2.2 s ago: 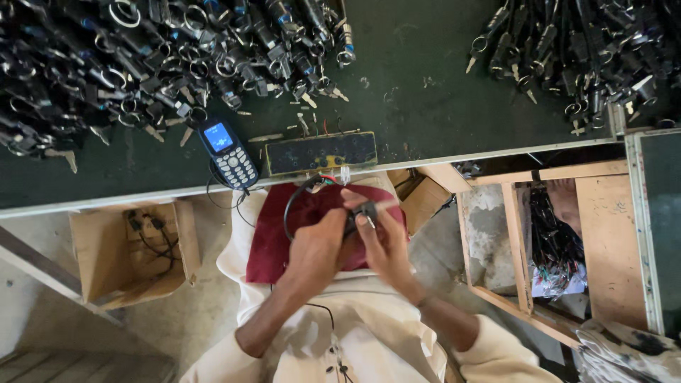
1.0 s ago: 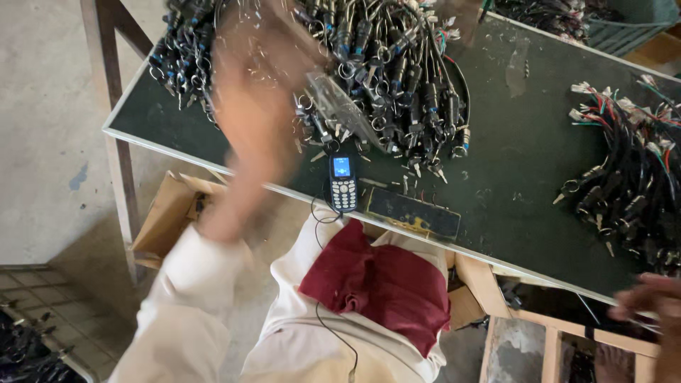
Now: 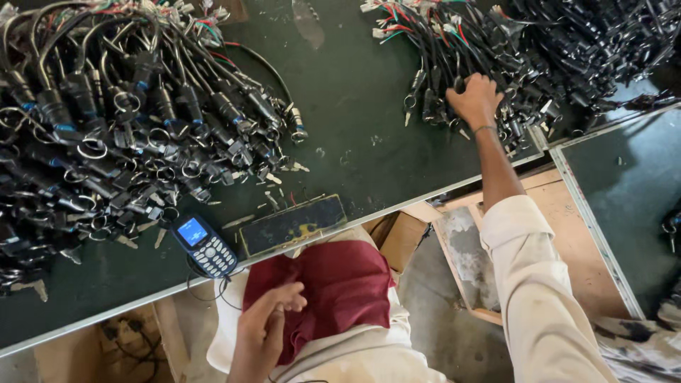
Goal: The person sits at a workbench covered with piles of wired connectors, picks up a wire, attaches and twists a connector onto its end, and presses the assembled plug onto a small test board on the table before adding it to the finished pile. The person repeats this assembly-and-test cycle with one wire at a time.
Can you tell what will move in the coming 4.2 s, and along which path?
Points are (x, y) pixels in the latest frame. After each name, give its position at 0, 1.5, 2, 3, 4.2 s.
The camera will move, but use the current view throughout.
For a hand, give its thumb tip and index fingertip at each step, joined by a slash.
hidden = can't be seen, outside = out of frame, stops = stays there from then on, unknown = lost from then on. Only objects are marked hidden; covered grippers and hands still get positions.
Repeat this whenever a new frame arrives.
black wired ignition switch: hidden (285, 234) (311, 261) (305, 266) (328, 279)
left hand: (276, 309)/(294, 286) (302, 259)/(309, 243) (315, 266)/(324, 262) (310, 273)/(326, 257) (322, 272)/(329, 267)
right hand: (447, 84)/(465, 77) (447, 75)/(464, 65) (323, 244)/(312, 242) (466, 61)/(465, 66) (359, 255)/(353, 237)

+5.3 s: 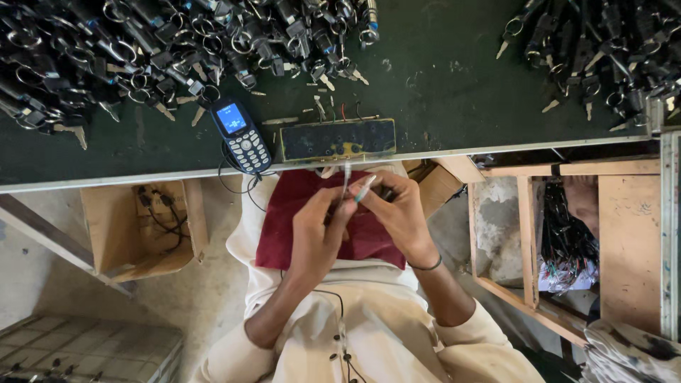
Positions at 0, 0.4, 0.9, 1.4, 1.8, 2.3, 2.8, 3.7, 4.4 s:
black wired ignition switch: (351, 202) (362, 203) (337, 191) (343, 189) (344, 188) (348, 188) (344, 188) stops
left hand: (343, 204)/(351, 196) (359, 210)/(354, 199) (344, 185)/(341, 190) (343, 185)/(343, 193) (344, 185)/(344, 191) (345, 179)/(347, 179) (340, 181)/(344, 179) stops
right hand: (357, 189)/(357, 193) (358, 185)/(360, 197) (351, 168)/(344, 180) (352, 164)/(346, 175) (354, 163)/(347, 173) (379, 177)/(373, 166) (374, 175)/(366, 169) stops

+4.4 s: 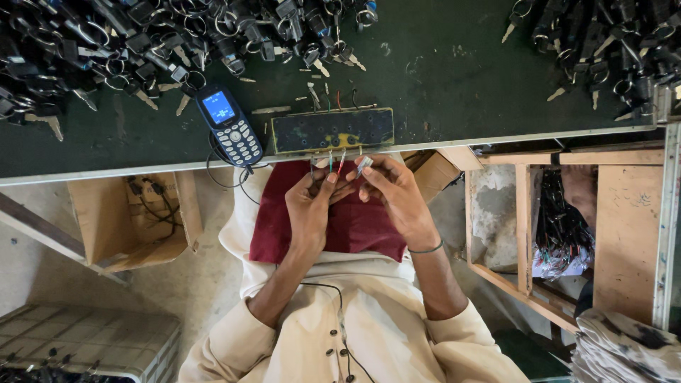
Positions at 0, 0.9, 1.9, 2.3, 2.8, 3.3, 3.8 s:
black wired ignition switch: (338, 181) (337, 181) (341, 179) (336, 190) (331, 200) stops
left hand: (332, 175)/(337, 173) (330, 174)/(335, 171) (339, 169)/(343, 165) (319, 161)/(325, 161) (316, 163)/(318, 183) (325, 159)/(322, 185) (323, 157)/(322, 183)
right hand: (367, 170)/(359, 163) (366, 166)/(353, 165) (360, 150)/(354, 164) (346, 161)/(341, 162) (341, 162)/(336, 156) (337, 162)/(337, 161) (335, 164)/(335, 164)

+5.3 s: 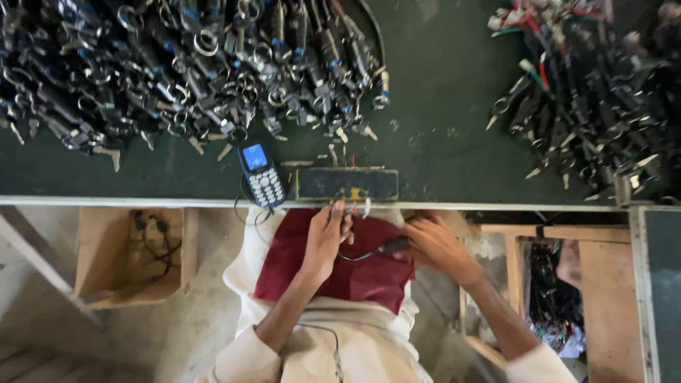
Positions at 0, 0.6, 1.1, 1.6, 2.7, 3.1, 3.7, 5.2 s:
black wired ignition switch: (367, 253) (348, 251) (369, 261) (360, 254) (361, 269) (378, 201) hidden hidden
keys on a ring: hidden hidden (435, 269) (476, 222) (431, 227) hidden hidden hidden
left hand: (341, 204)/(349, 219) (395, 273)/(412, 249) (409, 282)/(394, 269) (401, 277)/(404, 245) (403, 284)/(406, 258) (375, 216)/(381, 175) (228, 170)/(224, 147) (370, 221)/(376, 219)
right hand: (400, 254)/(399, 235) (421, 251)/(416, 265) (442, 279)/(440, 270) (495, 230)/(472, 210) (427, 238)/(421, 224) (609, 219)/(602, 216) (579, 117)/(613, 109) (422, 214)/(411, 208)

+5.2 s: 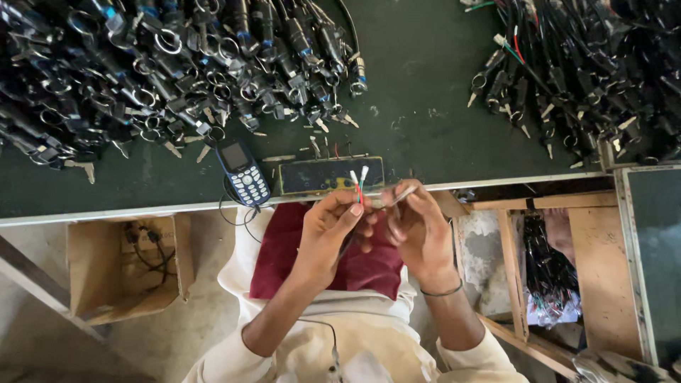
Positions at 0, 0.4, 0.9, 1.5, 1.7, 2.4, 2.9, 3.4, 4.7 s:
black wired ignition switch: (353, 223) (362, 220) (365, 223) (368, 226) (369, 227) (372, 232) (365, 233) (364, 240) (344, 266)
left hand: (359, 210)/(365, 207) (371, 219)/(365, 214) (377, 218)/(380, 211) (368, 224)/(371, 221) (371, 223)/(373, 219) (372, 226)/(372, 223) (368, 229)/(373, 231) (367, 232)/(370, 232) (343, 208)/(342, 216)
right hand: (409, 197)/(398, 193) (389, 196)/(385, 200) (390, 197)/(383, 192) (375, 211)/(375, 215) (383, 207)/(378, 211) (381, 218)/(375, 217) (380, 216)/(377, 219) (383, 215)/(378, 218) (378, 213)/(365, 216)

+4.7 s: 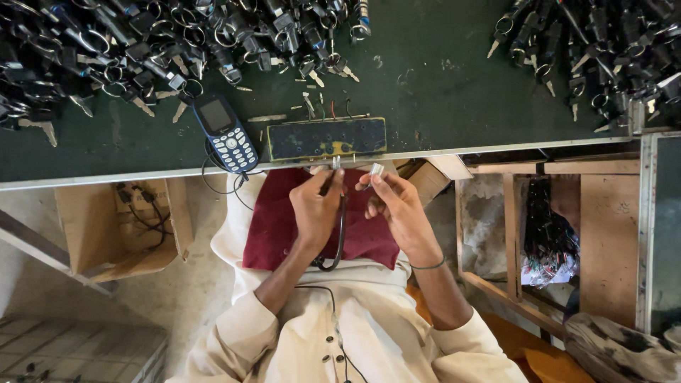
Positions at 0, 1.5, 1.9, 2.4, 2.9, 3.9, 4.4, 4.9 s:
black wired ignition switch: (340, 234) (345, 231) (344, 230) (339, 230) (330, 218) (330, 211) (311, 209) (326, 205)
left hand: (340, 172)/(340, 181) (328, 175)/(329, 179) (326, 172)/(326, 178) (318, 171)/(317, 179) (321, 163)/(328, 175) (315, 153)/(327, 162) (352, 240)/(374, 209) (351, 228)/(365, 202)
right hand: (378, 179)/(364, 182) (341, 169)/(337, 172) (343, 169)/(338, 172) (341, 170)/(336, 173) (337, 228)/(319, 221) (341, 251)/(332, 230) (372, 234)/(368, 223) (391, 228)/(385, 212)

